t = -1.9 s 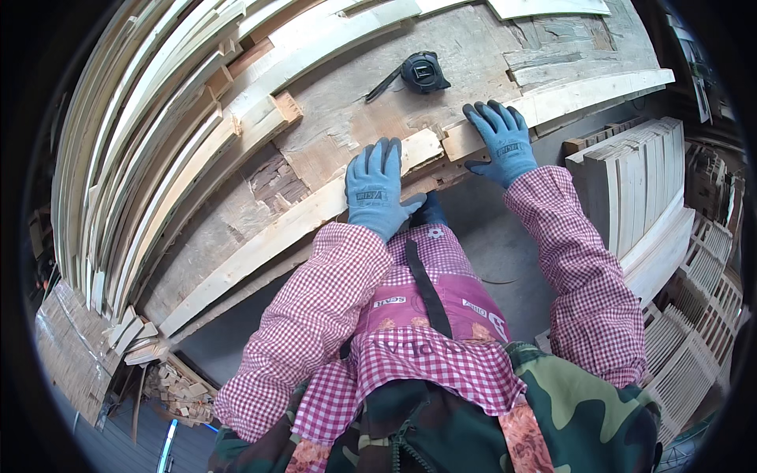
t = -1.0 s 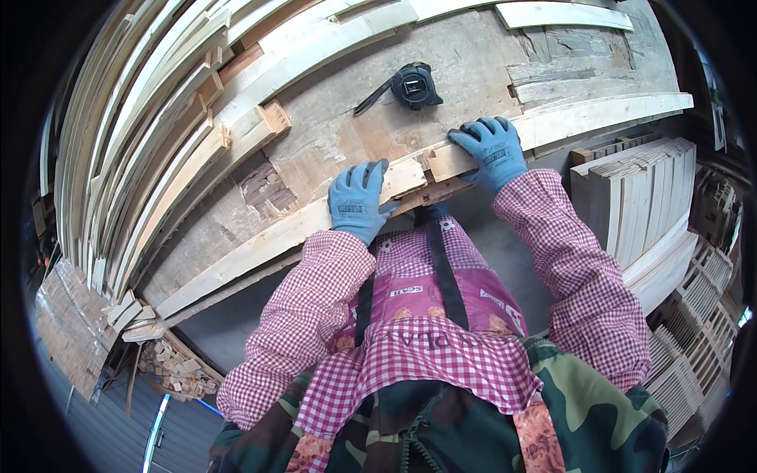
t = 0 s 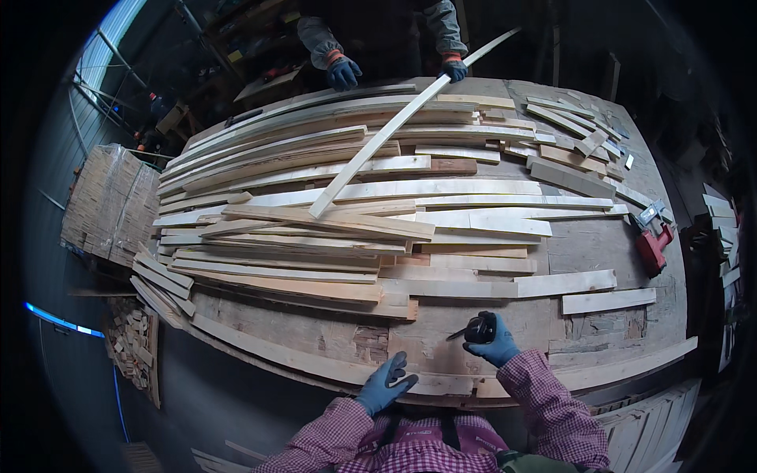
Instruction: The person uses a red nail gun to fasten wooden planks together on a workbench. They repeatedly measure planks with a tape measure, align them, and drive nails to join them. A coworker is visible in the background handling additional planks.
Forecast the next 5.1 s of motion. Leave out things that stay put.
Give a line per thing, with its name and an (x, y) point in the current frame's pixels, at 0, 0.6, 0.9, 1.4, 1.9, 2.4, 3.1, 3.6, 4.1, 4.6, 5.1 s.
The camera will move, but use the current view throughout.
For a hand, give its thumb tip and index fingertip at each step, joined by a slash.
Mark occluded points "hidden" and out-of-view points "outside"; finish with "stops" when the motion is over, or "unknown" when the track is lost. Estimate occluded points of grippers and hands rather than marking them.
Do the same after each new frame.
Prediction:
black tape measure: (480, 330) (396, 354) (385, 339) (370, 339) (388, 323) (368, 340) (449, 257) (455, 263) (452, 271) (442, 321) (483, 370)
long thin pale wooden strip: (400, 122) (400, 122) (400, 122) (400, 122) (400, 122) (400, 122) (376, 160) (371, 162) (375, 161) (393, 129) (306, 94)
left hand: (409, 380)/(405, 356) (394, 368)/(394, 337) (378, 328)/(381, 306) (366, 324)/(379, 329) (368, 318)/(378, 306) (365, 319)/(366, 322) (314, 247)/(321, 253) (294, 247)/(307, 256) (294, 248)/(308, 257) (295, 256)/(299, 261) (328, 339)/(321, 332)
right hand: (460, 352)/(475, 319) (387, 376)/(393, 324) (367, 363)/(385, 307) (368, 370)/(364, 308) (397, 304)/(400, 295) (362, 367)/(367, 306) (436, 276)/(444, 258) (443, 286)/(451, 250) (439, 290)/(449, 253) (424, 335)/(440, 300) (466, 373)/(489, 362)

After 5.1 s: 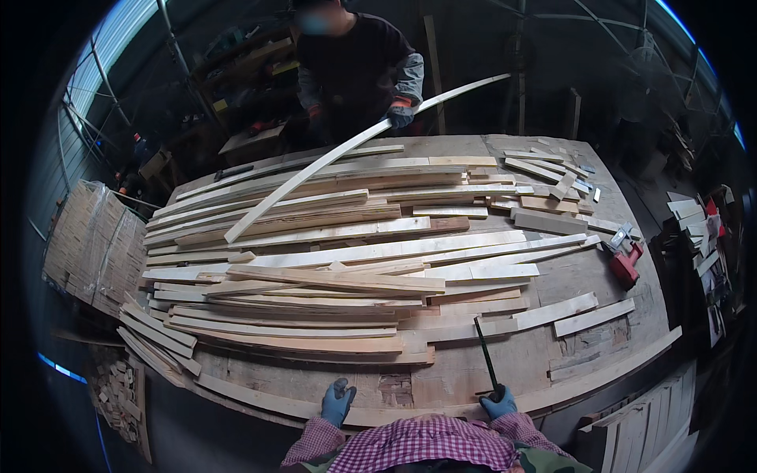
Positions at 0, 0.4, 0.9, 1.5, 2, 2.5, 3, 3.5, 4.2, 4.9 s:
black tape measure: (496, 395) (503, 387) (516, 381) (511, 385) (508, 390) (505, 389) stops
left hand: (353, 389)/(343, 384) (372, 414)/(353, 402) (374, 413)/(357, 400) (372, 413)/(356, 399) (371, 414)/(356, 401) (363, 413)/(351, 406) (359, 412)/(349, 408) (359, 411)/(350, 408) stops
right hand: (480, 401)/(499, 388) (484, 393)/(499, 380) (494, 389)/(507, 372) (494, 398)/(513, 373) (493, 400)/(511, 377) (494, 403)/(515, 373) (492, 402)/(508, 377) (493, 401)/(508, 376) stops

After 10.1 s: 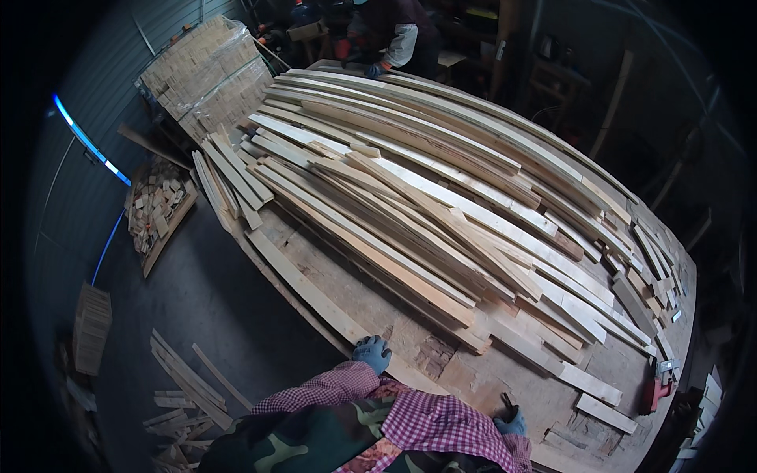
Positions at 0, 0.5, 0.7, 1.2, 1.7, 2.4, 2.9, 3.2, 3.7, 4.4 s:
black tape measure: (509, 413) (509, 412) (508, 412) (515, 411) (514, 391) (520, 395) stops
medium tan wooden plank: (451, 219) (451, 219) (451, 219) (451, 219) (451, 219) (448, 228) (444, 274) (430, 291) (460, 258) (460, 258)
pale plank with rough knotted end: (345, 326) (345, 326) (345, 326) (345, 326) (345, 326) (345, 326) (345, 326) (345, 326) (345, 326) (410, 375)
left hand: (387, 352)/(383, 344) (389, 352)/(383, 345) (388, 351)/(382, 344) (386, 352)/(381, 342) (382, 353)/(375, 343) (386, 356)/(379, 346) (394, 355)/(388, 339) (382, 360)/(375, 341) (336, 388)/(335, 371) (448, 422)/(470, 400)
right hand: (499, 419)/(510, 413) (495, 421)/(519, 408) (494, 421)/(520, 407) (502, 416)/(528, 402) (498, 403)/(520, 380) (509, 304)/(533, 275) (505, 392)/(516, 372) (498, 410)/(512, 389) (522, 340)/(542, 312) (489, 445)/(510, 420)

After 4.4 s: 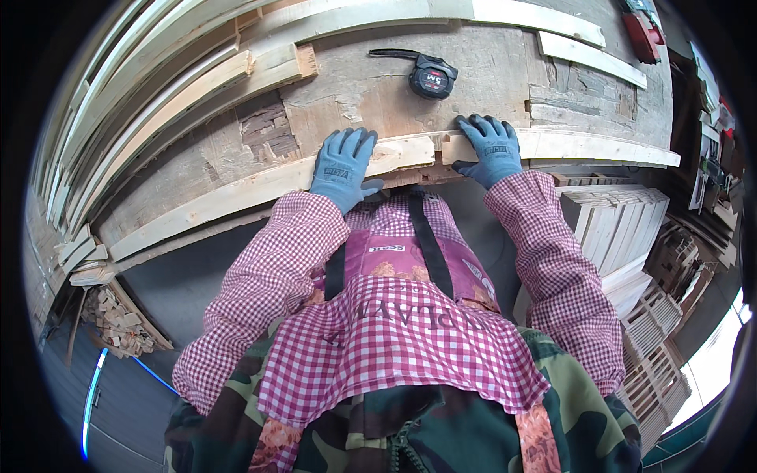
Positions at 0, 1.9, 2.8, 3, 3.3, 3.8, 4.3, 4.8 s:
left hand: (378, 181)/(375, 135) (378, 179)/(369, 127) (366, 180)/(355, 138) (368, 182)/(357, 139) (368, 184)/(360, 143) (377, 183)/(367, 136) (401, 176)/(397, 134) (394, 180)/(391, 139)
right hand: (462, 167)/(460, 118) (428, 152)/(432, 123) (427, 158)/(432, 131) (428, 160)/(433, 132) (428, 161)/(432, 134) (429, 161)/(433, 133) (440, 150)/(459, 96) (576, 139)/(603, 121)

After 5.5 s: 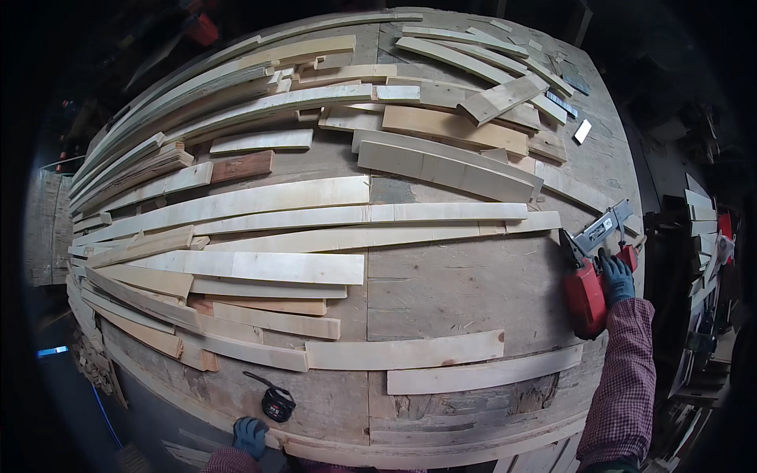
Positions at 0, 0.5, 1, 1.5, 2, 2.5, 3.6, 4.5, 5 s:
red nail gun: (594, 278) (562, 310) (430, 471) (336, 472) outside outside (450, 443) (457, 342) (461, 341)
pale plank with rough knotted end: (177, 396) (183, 406) (190, 412) (189, 412) (187, 412) (191, 411) (179, 403) (172, 400) (172, 400)
pale plank with square-cut end: (438, 455) (438, 455) (438, 455) (438, 455) (438, 455) (438, 455) (438, 455) (438, 455) (457, 449)
left hand: (263, 436)/(264, 430) (271, 439)/(270, 425) (286, 429)/(285, 412) (292, 423)/(291, 408) (287, 418)/(288, 408) (291, 425)/(287, 406) (292, 436)/(284, 412) (266, 432)/(264, 412) (267, 434)/(261, 408)
right hand: (608, 278)/(604, 252) (566, 338)/(579, 293) outside outside outside outside (474, 435)/(452, 424) (476, 373)/(481, 345) (370, 449)/(383, 430)

